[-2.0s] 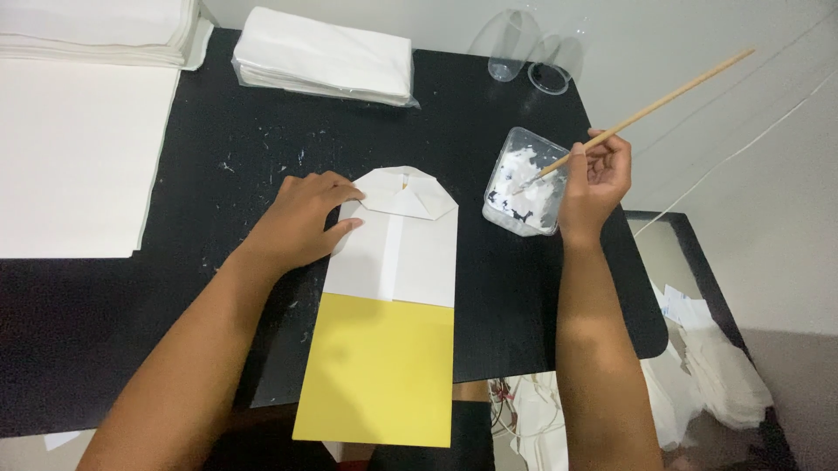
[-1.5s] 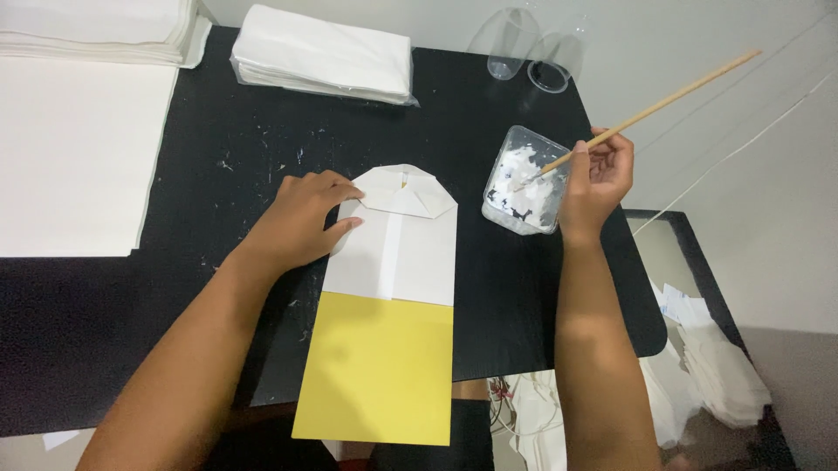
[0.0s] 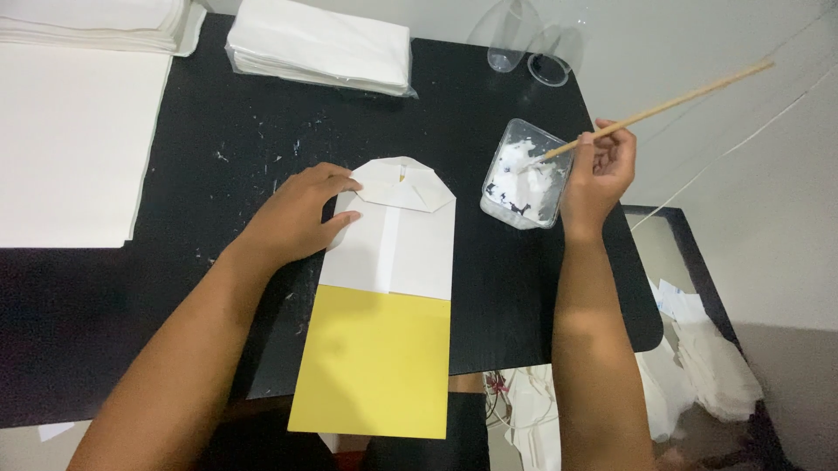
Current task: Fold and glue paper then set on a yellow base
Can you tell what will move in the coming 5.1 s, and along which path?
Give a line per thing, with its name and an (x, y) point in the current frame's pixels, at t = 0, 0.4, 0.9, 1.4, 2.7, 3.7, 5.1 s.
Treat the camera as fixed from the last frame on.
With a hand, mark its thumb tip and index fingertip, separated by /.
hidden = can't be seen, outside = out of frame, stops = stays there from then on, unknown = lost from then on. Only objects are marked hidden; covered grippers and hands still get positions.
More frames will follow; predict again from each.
wooden glue brush: (646, 114) (641, 116) (626, 110) (640, 109) (682, 116) (512, 158) (508, 167)
folded white paper sleeve on yellow card: (385, 293) (385, 293) (385, 293) (385, 293) (395, 310) stops
left hand: (352, 215)/(357, 190) (355, 219)/(358, 192) (359, 219)/(360, 189) (360, 225)/(360, 191) (364, 234)/(365, 201) (364, 240)/(368, 226) (362, 237)/(365, 224)
right hand: (586, 136)/(597, 123) (579, 137)/(591, 122) (574, 138)/(582, 126) (585, 136)/(592, 124) (603, 130)/(609, 121) (440, 190)/(451, 176) (440, 194)/(451, 184)

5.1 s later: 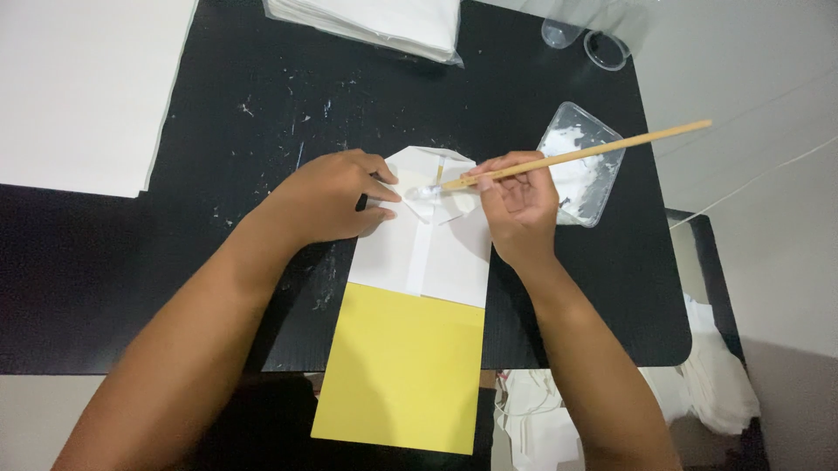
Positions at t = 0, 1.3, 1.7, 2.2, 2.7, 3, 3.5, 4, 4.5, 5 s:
wooden glue brush: (563, 157) (564, 141) (561, 140) (550, 150) (546, 155) (558, 144) (561, 133) (588, 126) (589, 125) (603, 123)
right hand: (481, 178)/(495, 169) (490, 179)/(503, 168) (491, 179)/(502, 168) (482, 182)/(493, 174) (474, 183)/(487, 173) (485, 189)/(499, 180) (499, 170)/(511, 160) (515, 161)/(528, 154) (518, 162)/(531, 155) (523, 162)/(537, 156)

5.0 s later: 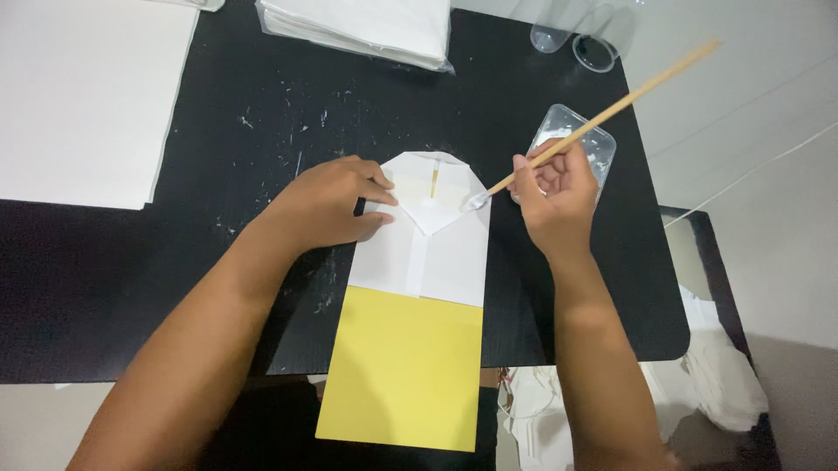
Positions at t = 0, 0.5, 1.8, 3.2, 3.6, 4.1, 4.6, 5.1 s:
wooden glue brush: (593, 122) (585, 126) (618, 131) stops
left hand: (388, 217)/(393, 199) (389, 218)/(394, 200) (406, 216)/(416, 190) (404, 195)/(411, 181) (395, 208)/(394, 196) (404, 214)/(400, 190) (409, 212)/(402, 179) (388, 206)/(385, 197)
right hand: (517, 162)/(529, 155) (516, 162)/(530, 147) (611, 146)/(636, 125) (436, 202)/(427, 186) (438, 205)/(421, 179) (435, 208)/(425, 187) (436, 206)/(431, 180) (443, 199)/(443, 189)

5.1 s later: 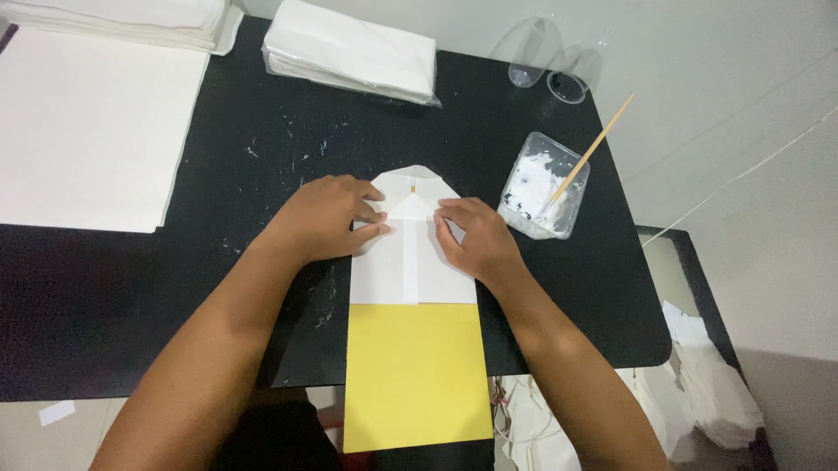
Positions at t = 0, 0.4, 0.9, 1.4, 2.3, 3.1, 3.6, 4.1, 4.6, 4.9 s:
wooden glue brush: (588, 154) (588, 154) (588, 154) (588, 154) (588, 154) (623, 135) (649, 124) (668, 129) (674, 136) (674, 140)
left hand: (385, 226)/(383, 219) (388, 222)/(379, 220) (393, 222)/(383, 217) (392, 225)/(387, 216) (386, 210)/(386, 203) (411, 218)/(391, 219) (400, 220)/(406, 202) (395, 227)/(401, 200) (392, 233)/(398, 199) (389, 235)/(391, 190)
right hand: (436, 219)/(436, 211) (434, 221)/(431, 214) (433, 225)/(430, 215) (433, 225)/(429, 213) (504, 181)/(500, 180) (601, 143)/(593, 145) (618, 136)/(603, 131) (636, 135)/(621, 135) (645, 137)/(627, 139) (647, 138)/(633, 139)

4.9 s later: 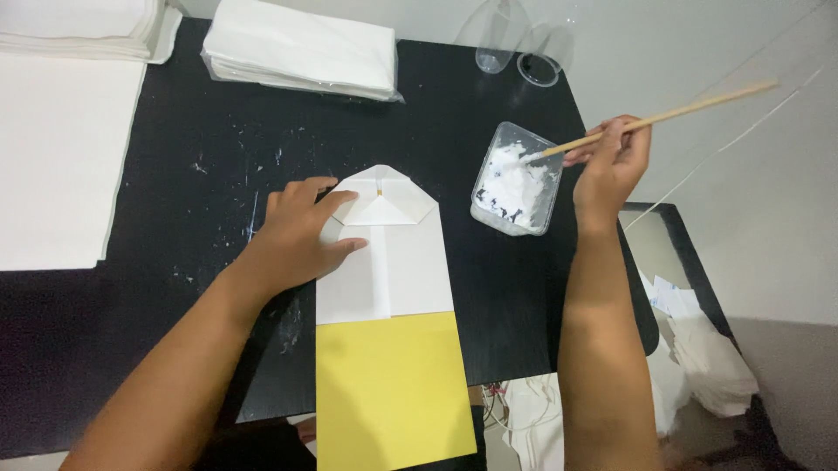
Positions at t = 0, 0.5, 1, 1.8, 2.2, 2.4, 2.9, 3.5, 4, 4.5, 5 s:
folded white paper sleeve on yellow card: (385, 318) (385, 328) (385, 327) (384, 328) (385, 328) (384, 328) (384, 330) (384, 343) stops
left hand: (355, 244)/(354, 195) (353, 255)/(358, 211) (394, 257)/(393, 210) (394, 257)/(391, 211) (393, 258)/(391, 212) (391, 256)/(389, 212) (393, 261)/(389, 209) (397, 273)/(393, 212) (397, 271)/(390, 213) (381, 249)/(380, 214) (379, 251)/(380, 224)
right hand: (621, 120)/(607, 122) (608, 120)/(601, 121) (598, 121)/(600, 117) stops

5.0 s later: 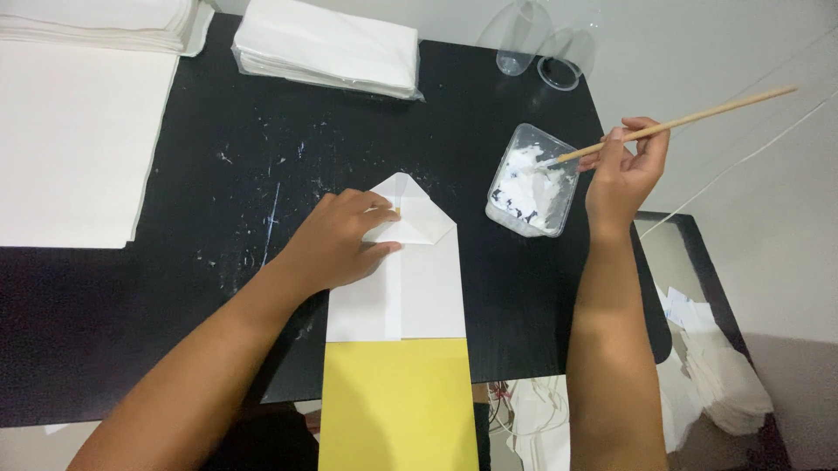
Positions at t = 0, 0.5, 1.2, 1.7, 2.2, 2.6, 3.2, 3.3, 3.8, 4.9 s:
wooden glue brush: (666, 126) (665, 128) (666, 127) (665, 126) (664, 126) (665, 126) (666, 127) (666, 128) (666, 127) (679, 141)
right hand: (619, 130)/(626, 122) (617, 132)/(625, 123) (620, 132)/(627, 123) (617, 132)/(626, 124) (615, 133)/(624, 125) (615, 133)/(625, 125) (618, 132)/(626, 125) (618, 132)/(626, 125) (617, 132)/(626, 125) (638, 133)/(649, 130)

